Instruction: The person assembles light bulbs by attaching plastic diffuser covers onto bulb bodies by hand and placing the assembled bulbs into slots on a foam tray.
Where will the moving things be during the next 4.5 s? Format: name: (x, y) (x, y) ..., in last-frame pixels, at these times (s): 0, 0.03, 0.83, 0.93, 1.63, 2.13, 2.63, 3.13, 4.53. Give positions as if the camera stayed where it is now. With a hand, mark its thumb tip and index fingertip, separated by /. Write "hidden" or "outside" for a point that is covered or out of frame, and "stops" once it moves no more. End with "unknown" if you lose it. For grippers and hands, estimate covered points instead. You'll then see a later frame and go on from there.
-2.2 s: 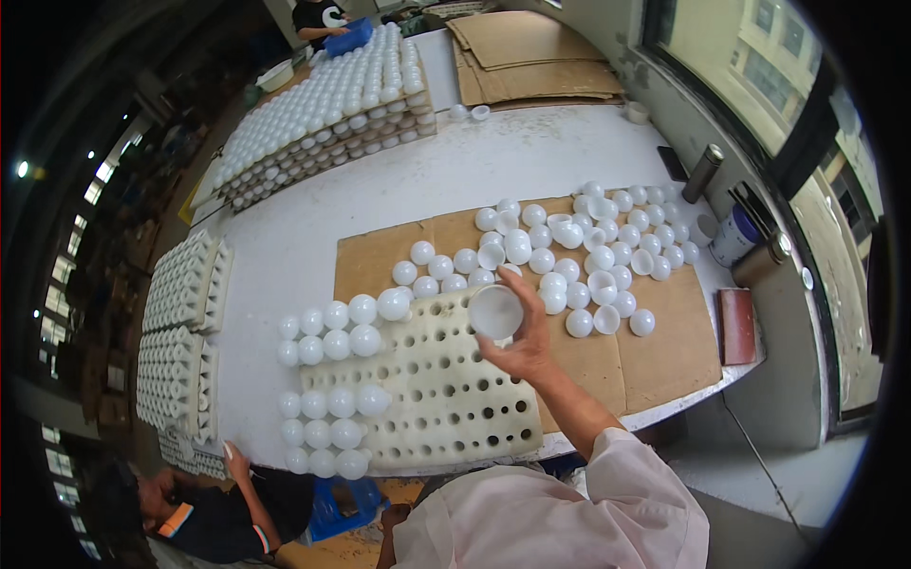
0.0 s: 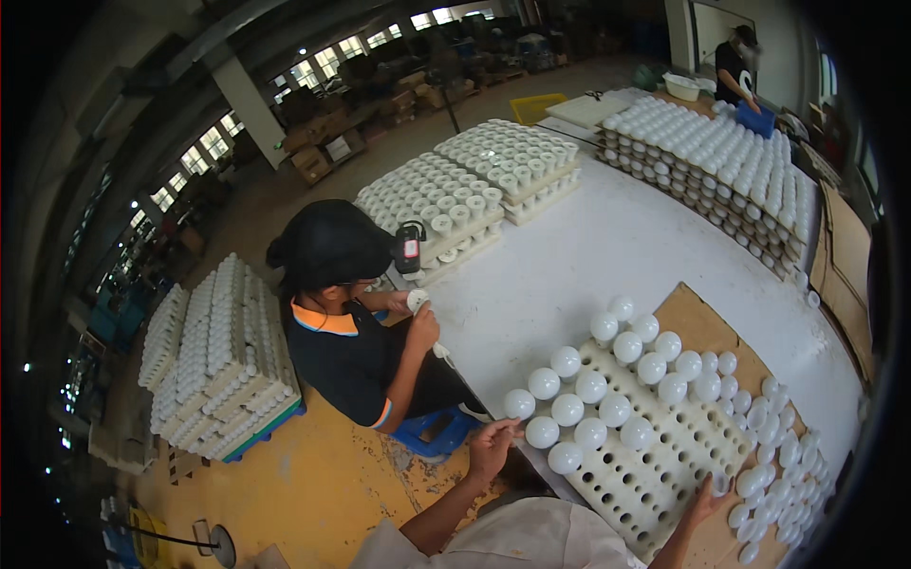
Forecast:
white dome diffuser cover: (720, 484) (720, 484) (715, 482) (716, 482) (715, 482) (715, 485) (717, 495) (708, 510) (636, 497)
white LED bulb body: (417, 300) (417, 300) (417, 300) (417, 300) (417, 300) (417, 300) (417, 300) (417, 300) (635, 484)
left hand: (511, 434)/(518, 427) (500, 425)/(506, 420) (506, 427)/(505, 422) (507, 431)/(506, 425) (508, 437)/(511, 432) (509, 439)/(510, 434) (499, 430)/(499, 425) (502, 361)/(509, 333) (605, 509)/(623, 487)
right hand: (709, 475)/(727, 473) (709, 475)/(726, 474) (704, 478)/(729, 474) (705, 478)/(729, 475) (704, 478)/(729, 473) (705, 480)/(725, 477) (709, 483)/(726, 484) (698, 498)/(718, 496) (632, 514)/(662, 472)

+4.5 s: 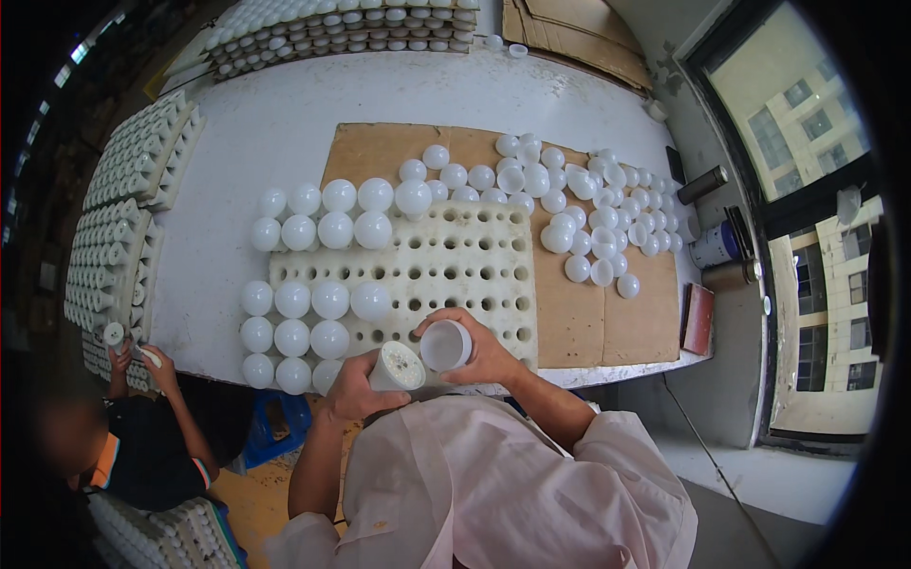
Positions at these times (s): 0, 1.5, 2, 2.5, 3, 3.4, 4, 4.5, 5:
white dome diffuser cover: (446, 346) (424, 374) (430, 381) (419, 317) (443, 192) stops
white LED bulb body: (396, 368) (400, 370) (411, 376) (410, 344) hidden hidden hidden hidden hidden
white dome diffuser cover: (562, 226) (562, 226) (562, 226) (562, 226) (562, 226) (558, 230) (579, 257) (478, 347) (505, 296)
left hand: (406, 400)/(407, 362) (424, 388)/(408, 371) (427, 391)/(413, 372) (393, 307)/(427, 324) (428, 364)/(439, 356) (411, 371)/(417, 362) (410, 385)/(414, 370) (395, 381)/(398, 365) (303, 353)/(306, 338)
right hand: (441, 380)/(430, 321) (423, 396)/(403, 351) (421, 396)/(407, 362) (410, 343)/(419, 287) (439, 220)/(446, 178) (542, 243)/(558, 219) (591, 258)/(586, 240) (525, 385)/(470, 290) (487, 305)/(514, 278)

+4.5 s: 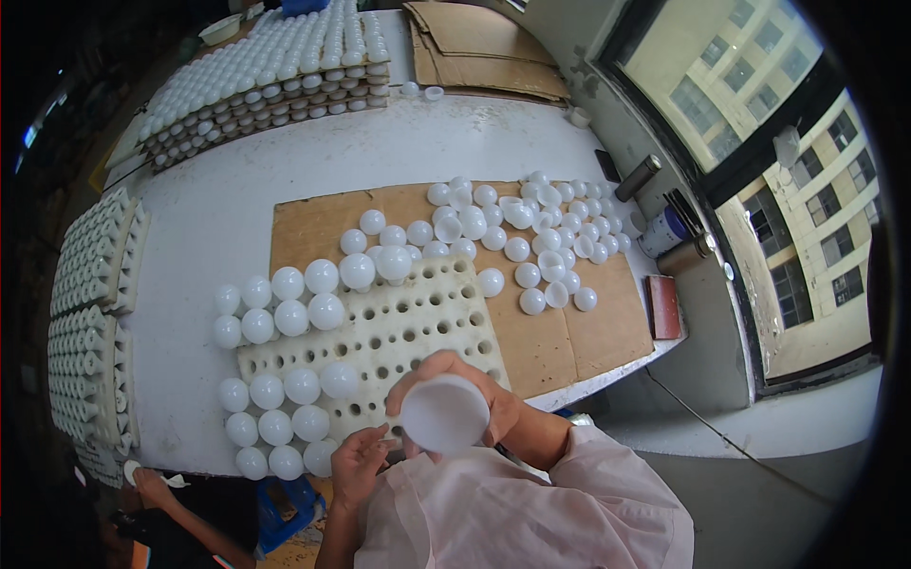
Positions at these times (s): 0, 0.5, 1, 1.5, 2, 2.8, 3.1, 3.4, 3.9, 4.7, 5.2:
white dome diffuser cover: (444, 414) (470, 343) (474, 338) (475, 339) (487, 369) (424, 413) (428, 416) (421, 426) (409, 440) (415, 376) (437, 256)
white LED bulb body: hidden (121, 471) (121, 471) (121, 471) (226, 383) (381, 447) (392, 445) (388, 447) (378, 450) (400, 403) hidden
white dome diffuser cover: (436, 252) (436, 252) (436, 252) (436, 252) (436, 252) (436, 252) (436, 252) (436, 252) (436, 252) (436, 252) (476, 274)
left hand: (384, 447)/(383, 431) (291, 438)/(291, 423) (267, 430)/(268, 417) (223, 431)/(207, 418) (241, 392)/(223, 375) (393, 468)/(395, 440) (402, 464)/(402, 439) (402, 460)/(399, 444) (404, 463)/(396, 452) (377, 398)/(393, 402) (384, 439)/(382, 425)
right hand: (496, 437)/(426, 362) (455, 355)/(476, 323) (459, 344)/(478, 317) (465, 344)/(485, 317) (476, 383)/(492, 345) (427, 449)/(406, 388) (431, 452)/(407, 394) (426, 459)/(397, 404) (413, 461)/(383, 421) (404, 399)/(410, 355) (450, 265)/(459, 225)

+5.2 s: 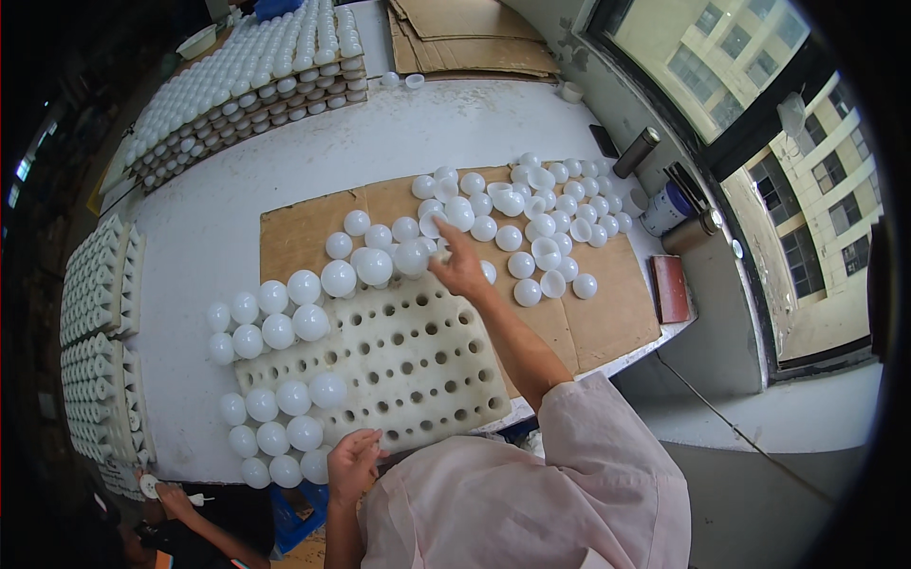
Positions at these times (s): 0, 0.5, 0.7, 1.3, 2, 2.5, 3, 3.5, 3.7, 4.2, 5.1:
white dome diffuser cover: (461, 273) (496, 286) (516, 303) (416, 386) (412, 412) (406, 432) (395, 445) (390, 452) (391, 451) (405, 458) (353, 302)
white LED bulb body: (149, 485) (149, 485) (149, 485) (215, 390) (327, 450) (360, 460) (352, 462) (346, 466) (347, 464) (361, 465) hidden
left hand: (373, 447)/(372, 433) (335, 459)/(333, 444) (220, 440)/(209, 426) (229, 397)/(216, 388) (351, 468)/(348, 430) (385, 475)/(379, 441) (387, 475)/(378, 447) (391, 469)/(378, 449) (393, 463)/(382, 447) (404, 466)/(396, 445) (384, 427)/(400, 416)
right hand: (430, 264)/(435, 221) (498, 308)/(501, 273) (505, 314)/(522, 282) (402, 411)/(417, 351) (437, 425)/(396, 378) (415, 466)/(382, 406) (405, 473)/(368, 419) (391, 470)/(358, 436) (394, 467)/(360, 438) (398, 463)/(378, 451) (354, 323)/(354, 278)

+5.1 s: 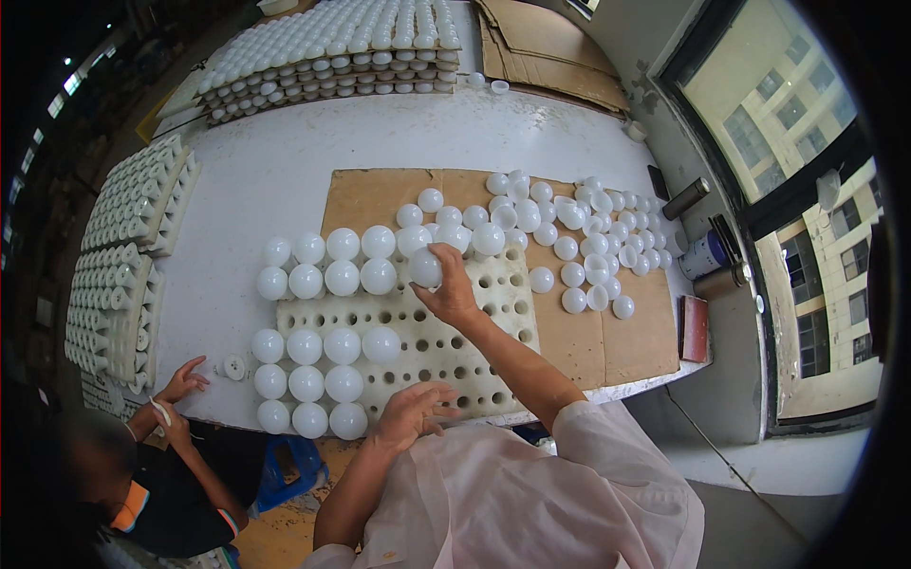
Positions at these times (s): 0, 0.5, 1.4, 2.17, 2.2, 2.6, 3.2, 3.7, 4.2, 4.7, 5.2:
white dome diffuser cover: (541, 279) (544, 274) (502, 318) (449, 383) (449, 385) (434, 403) (440, 364) (512, 238) stops
white LED bulb body: (232, 368) (232, 368) (208, 346) (413, 399) (413, 400) (404, 407) (424, 381) hidden hidden hidden hidden
left hand: (430, 390)/(443, 385) (223, 391)/(215, 382) (226, 363)/(218, 348) (424, 422)/(423, 401) (424, 422)/(423, 401) (425, 428)/(416, 414) (418, 379)/(430, 387) (435, 394)/(435, 381) (398, 430)/(396, 419) (397, 429)/(392, 420) (410, 423)/(405, 411)
right hand: (416, 288)/(431, 244) (545, 283)/(542, 254) (492, 348)/(500, 295) (450, 417)/(427, 361) (450, 418)/(426, 362) (437, 430)/(410, 379) (424, 389)/(426, 346) (502, 254)/(506, 225) (503, 233)/(491, 199) (514, 264)/(509, 244) (542, 283)/(553, 267)

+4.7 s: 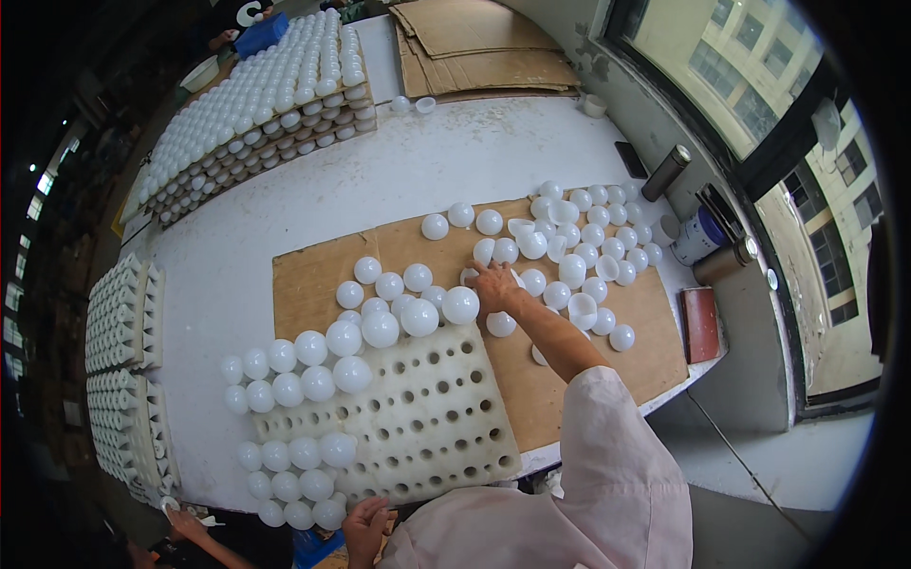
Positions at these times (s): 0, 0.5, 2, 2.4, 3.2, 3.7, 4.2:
white dome diffuser cover: hidden (516, 330) (439, 418) (478, 402) (490, 411) (421, 424) (420, 479)
white LED bulb body: hidden hidden (159, 522) (159, 522) (245, 460) (229, 498) (358, 531)
left hand: (381, 512)/(377, 502) (389, 508)/(385, 495) (251, 500)/(249, 489) (253, 487)/(252, 478) (270, 456)/(252, 442) (253, 500)/(243, 480) (390, 521)/(390, 494)
right hand: (478, 312)/(470, 290) (506, 339)/(514, 318) (433, 438)/(439, 391) (470, 416)/(480, 379) (483, 420)/(493, 387) (419, 456)/(412, 402) (424, 510)/(397, 462)

